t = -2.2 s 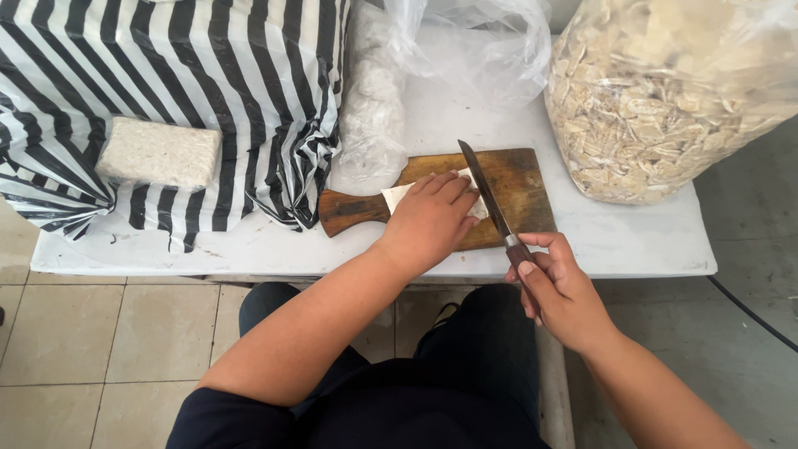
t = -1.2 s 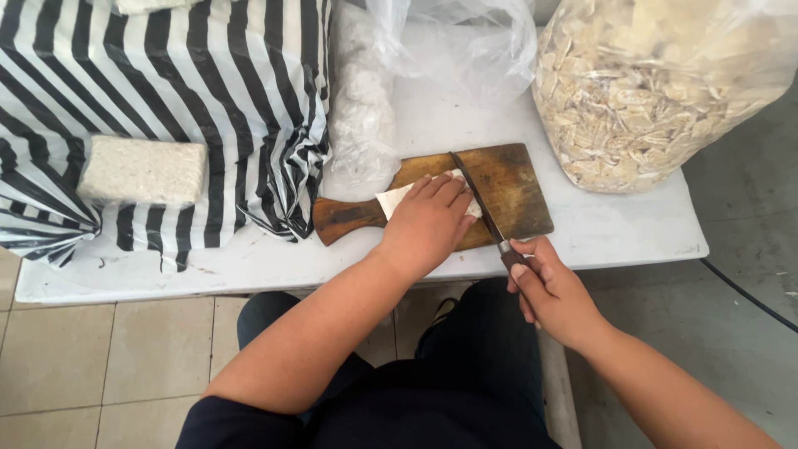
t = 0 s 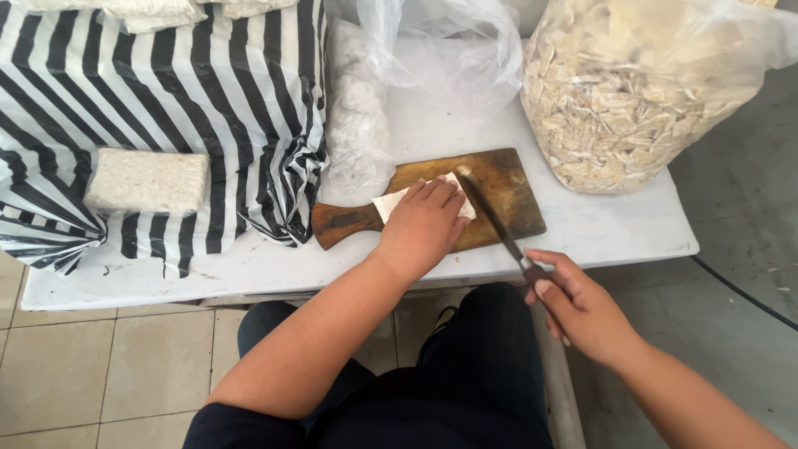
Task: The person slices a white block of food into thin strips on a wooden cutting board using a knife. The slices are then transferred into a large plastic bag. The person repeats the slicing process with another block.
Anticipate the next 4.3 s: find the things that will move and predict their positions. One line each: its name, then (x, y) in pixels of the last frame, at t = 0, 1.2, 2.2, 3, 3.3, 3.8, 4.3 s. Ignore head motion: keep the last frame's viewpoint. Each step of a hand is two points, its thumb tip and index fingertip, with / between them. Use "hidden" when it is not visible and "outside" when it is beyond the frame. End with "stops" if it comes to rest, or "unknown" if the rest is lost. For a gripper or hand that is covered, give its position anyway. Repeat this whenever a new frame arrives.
knife with wooden handle: (509, 243) (494, 237) (504, 266) (496, 245) (480, 223) (525, 274) (498, 252)
right hand: (541, 287)/(529, 254) (510, 271)/(495, 219) (526, 308)/(509, 260) (514, 284)/(498, 234) (495, 259)/(479, 215) (546, 315)/(528, 264) (513, 284)/(497, 235)

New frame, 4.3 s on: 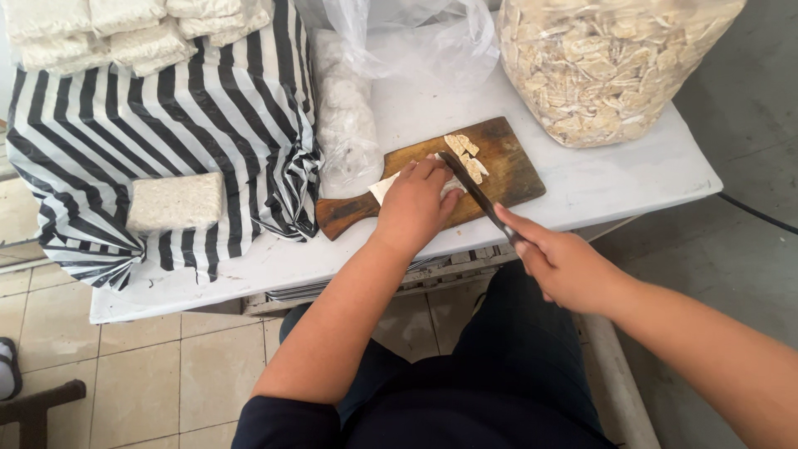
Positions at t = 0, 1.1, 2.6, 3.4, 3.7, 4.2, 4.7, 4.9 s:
knife with wooden handle: (496, 220) (500, 181) (468, 154) (465, 156) (464, 157) (473, 169) (484, 172) (475, 169)
white tempeh block: (416, 185) (407, 176) (398, 149) stops
left hand: (457, 194)/(449, 174) (456, 214)/(427, 149) (433, 155)/(419, 126) (428, 151)/(422, 128) stops
right hand: (515, 249)/(494, 204) (524, 209)/(504, 172) (493, 173)/(470, 146) (491, 182)/(467, 151) (489, 180)/(463, 150) (495, 188)/(473, 163) (510, 194)/(486, 165) (500, 189)/(475, 160)

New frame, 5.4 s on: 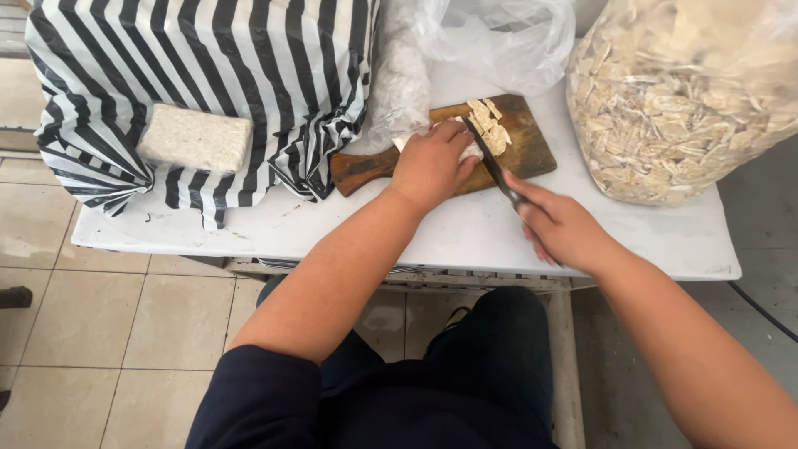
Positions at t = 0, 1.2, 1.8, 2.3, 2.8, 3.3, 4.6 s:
knife with wooden handle: (504, 185) (522, 198) (510, 188) (524, 215) (517, 192) (490, 169) (492, 173)
right hand: (522, 210)/(503, 178) (545, 228)/(528, 191) (530, 217)/(512, 180) (545, 245)/(527, 211) (539, 221)/(522, 184) (506, 193)/(491, 161) (510, 199)/(492, 165)

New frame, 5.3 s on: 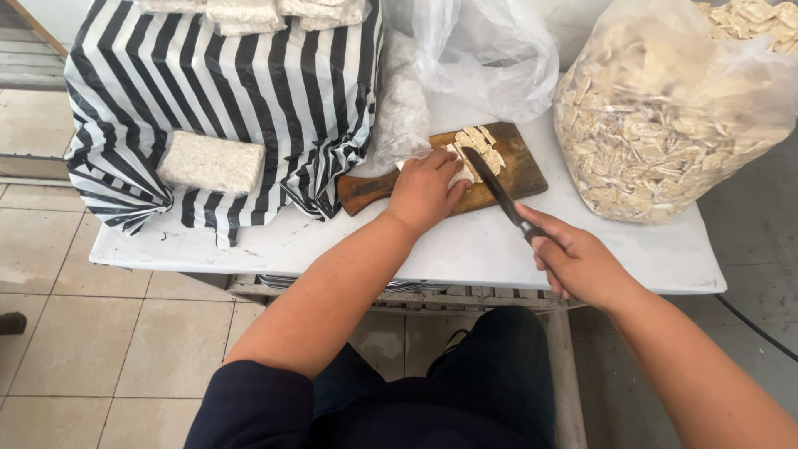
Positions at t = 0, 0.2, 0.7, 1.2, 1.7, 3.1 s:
knife with wooden handle: (515, 216) (507, 211) (488, 193) (538, 236) (498, 207) (482, 192)
right hand: (536, 243)/(518, 209) (526, 237)/(508, 204) (505, 216)/(487, 185) (557, 260)/(541, 230) (517, 231)/(499, 197) (499, 212)/(481, 182)

